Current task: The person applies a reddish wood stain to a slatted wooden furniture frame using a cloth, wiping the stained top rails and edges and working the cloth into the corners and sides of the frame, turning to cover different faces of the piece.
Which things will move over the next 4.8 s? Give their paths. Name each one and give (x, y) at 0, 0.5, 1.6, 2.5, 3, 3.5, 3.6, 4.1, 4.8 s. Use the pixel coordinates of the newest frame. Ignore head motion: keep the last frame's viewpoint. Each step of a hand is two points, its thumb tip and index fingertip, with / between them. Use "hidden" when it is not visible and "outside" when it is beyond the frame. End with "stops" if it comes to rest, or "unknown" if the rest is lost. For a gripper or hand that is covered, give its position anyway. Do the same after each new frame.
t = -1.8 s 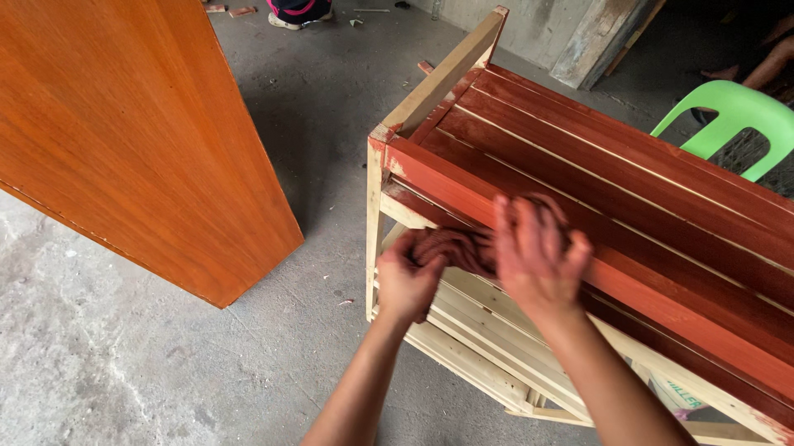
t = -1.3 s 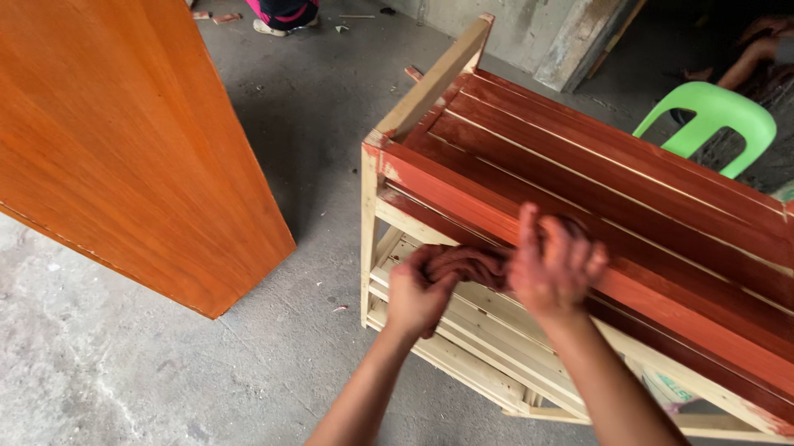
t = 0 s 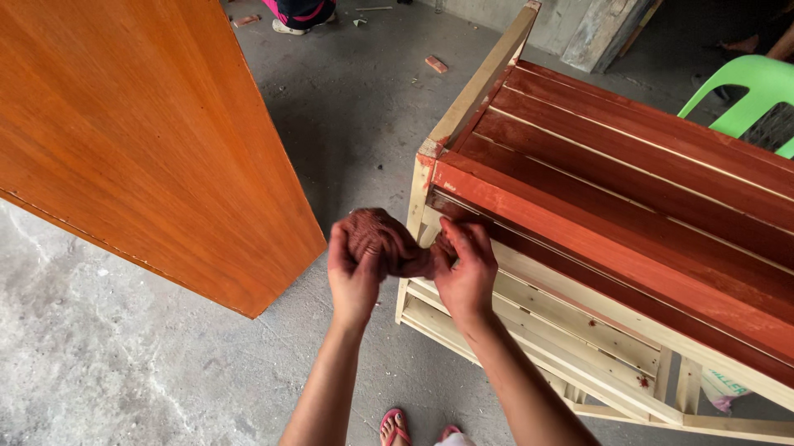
reddish-brown stained cloth: (391, 245) (367, 236) (394, 218) (410, 209) (410, 207) (412, 207) (412, 205) (414, 214) (414, 213)
left hand: (374, 241)/(361, 219) (339, 212)/(331, 200) (377, 205)/(367, 188) (403, 191)/(393, 173) (405, 191)/(400, 174) (407, 191)/(401, 175) (407, 192)/(401, 175) (406, 196)/(393, 177) (406, 205)/(397, 183)
right hand: (440, 244)/(446, 217) (413, 277)/(399, 272) (419, 225)/(425, 199) (425, 206)/(428, 195) (428, 214)/(429, 205) (430, 213)/(429, 200) (428, 214)/(431, 203) (432, 214)/(438, 209) (443, 218)/(445, 218)

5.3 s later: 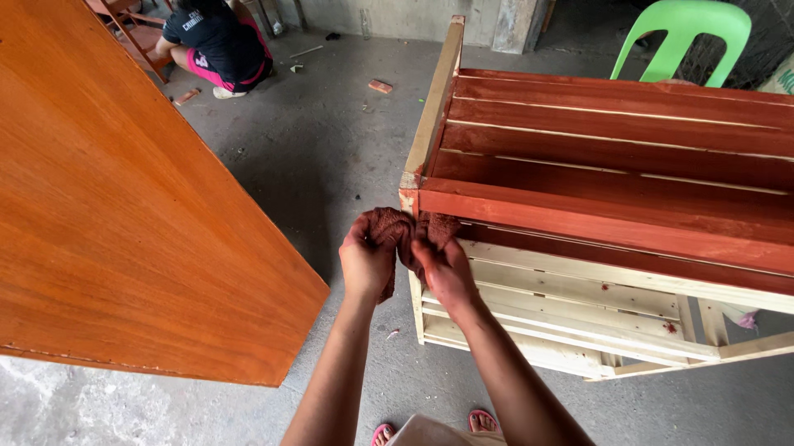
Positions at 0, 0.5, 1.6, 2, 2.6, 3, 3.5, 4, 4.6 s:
reddish-brown stained cloth: (406, 235) (390, 257) (411, 251) (412, 247) (416, 244) (413, 246) (410, 254) (410, 219) (413, 227)
left hand: (395, 231)/(381, 213) (378, 249)/(371, 234) (395, 239)/(391, 212) (395, 238)/(394, 210) (396, 240)/(396, 212) (400, 244)/(395, 217) (397, 249)/(403, 229) (394, 220)/(394, 190) (402, 232)/(400, 205)
right hand: (422, 249)/(421, 252) (404, 268)/(406, 251) (414, 271)/(423, 258) (420, 269)/(415, 256) (421, 255)/(417, 249) (417, 266)/(414, 250) (424, 277)/(429, 268) (429, 251)/(439, 252) (440, 257)/(444, 242)

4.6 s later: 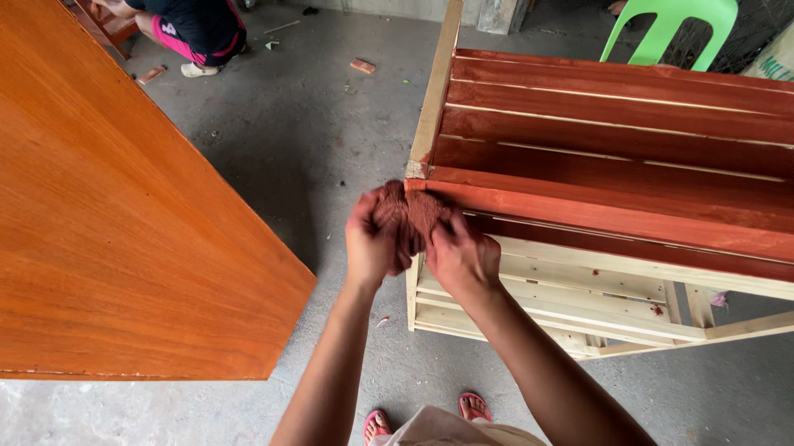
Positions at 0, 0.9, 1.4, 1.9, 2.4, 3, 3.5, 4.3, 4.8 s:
reddish-brown stained cloth: (407, 217) (408, 225) (407, 233) (415, 199) (427, 207) (413, 199) (417, 198) stops
left hand: (396, 222)/(393, 194) (394, 226)/(394, 203) (396, 236)/(397, 213) (407, 209)/(404, 190) (403, 212)/(392, 184) (401, 214)/(392, 184) (403, 212)/(394, 182) (400, 215)/(394, 184) (401, 217)/(395, 189)
right hand: (435, 247)/(439, 231) (430, 242)/(436, 237) (426, 263)/(427, 252) (424, 211)/(446, 195) (451, 212)/(466, 216) (428, 199)/(429, 190) (432, 181)/(435, 185) (442, 221)/(435, 213) (436, 197)/(438, 191)

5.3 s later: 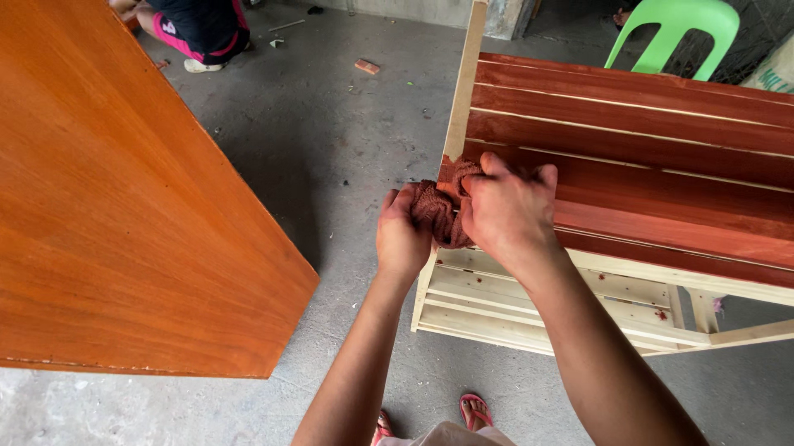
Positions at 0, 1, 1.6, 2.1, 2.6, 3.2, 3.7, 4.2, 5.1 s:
reddish-brown stained cloth: (442, 207) (424, 265) (445, 278) (436, 258) (450, 282) (428, 250) (423, 260) (418, 257) (673, 321)
left hand: (421, 218)/(415, 187) (406, 262)/(403, 244) (428, 271)/(421, 251) (435, 264)/(430, 242) (437, 269)/(434, 248) (425, 249)/(420, 237) (410, 254)/(409, 240) (428, 261)/(425, 239) (653, 324)/(658, 308)
right hand: (471, 207)/(474, 202) (451, 240)/(461, 227) (468, 256)/(475, 243) (478, 249)/(471, 242) (486, 282)/(469, 252) (469, 249)/(464, 247) (469, 265)/(450, 244) (450, 240)/(446, 228) (732, 317)/(711, 282)

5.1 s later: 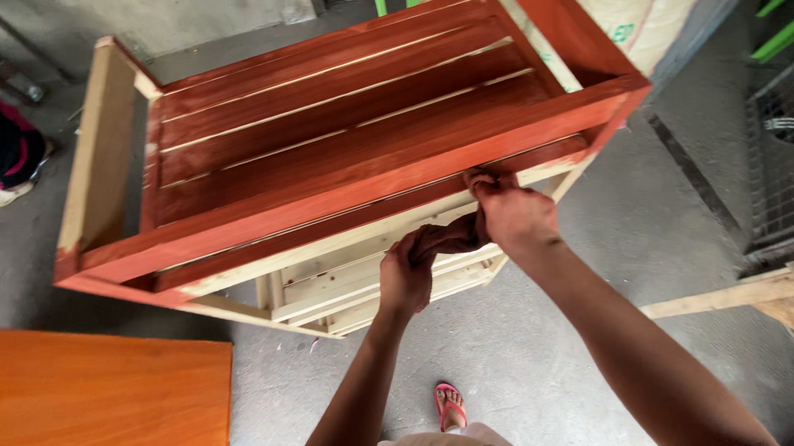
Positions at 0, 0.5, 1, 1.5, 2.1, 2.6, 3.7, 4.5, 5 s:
reddish-brown stained cloth: (455, 232) (537, 223) (473, 232) (343, 275) (242, 324) (268, 322) (339, 319) (303, 322) (239, 319)
left hand: (434, 246)/(435, 229) (520, 241)/(511, 219) (453, 245)/(449, 230) (344, 283)/(342, 269) (245, 321)/(246, 311) (249, 323)/(247, 312) (303, 291)/(326, 289) (227, 304)/(211, 305) (199, 295)/(187, 281)
right hand: (498, 203)/(476, 179) (574, 176)/(576, 162) (504, 200)/(504, 188) (365, 246)/(361, 229) (232, 279)/(232, 271) (292, 315)/(288, 306) (358, 292)/(352, 283) (315, 314)/(317, 281) (220, 323)/(243, 310)

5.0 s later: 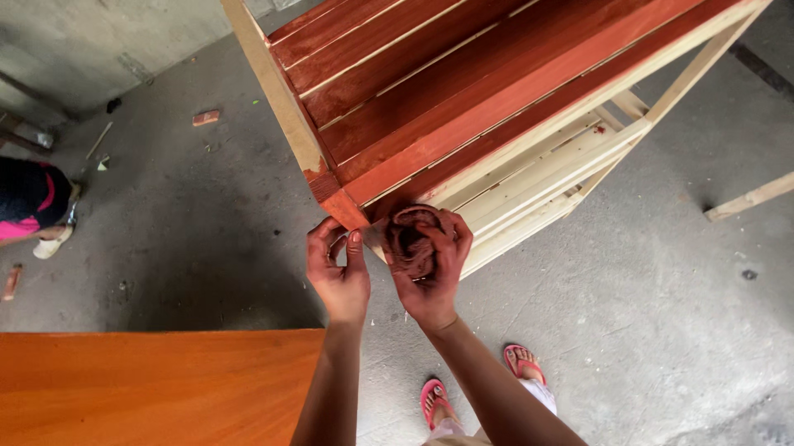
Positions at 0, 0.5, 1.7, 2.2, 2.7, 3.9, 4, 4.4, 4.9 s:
reddish-brown stained cloth: (414, 240) (532, 162) (386, 254) (489, 187) (477, 193) (423, 215) (427, 212) (594, 103) (709, 40)
left hand: (356, 233)/(340, 221) (357, 235)/(341, 220) (351, 242)/(338, 222) (353, 238)/(339, 222) (374, 259)/(364, 248) (396, 264)/(400, 251) (395, 272)/(401, 258) (469, 216)/(474, 202) (554, 159)/(530, 152)
right hand: (390, 253)/(424, 226) (516, 160)/(555, 147) (381, 263)/(377, 259) (475, 189)/(500, 163) (475, 203)/(476, 184) (417, 226)/(420, 206) (421, 230)/(421, 208) (579, 119)/(590, 96) (683, 46)/(750, 5)

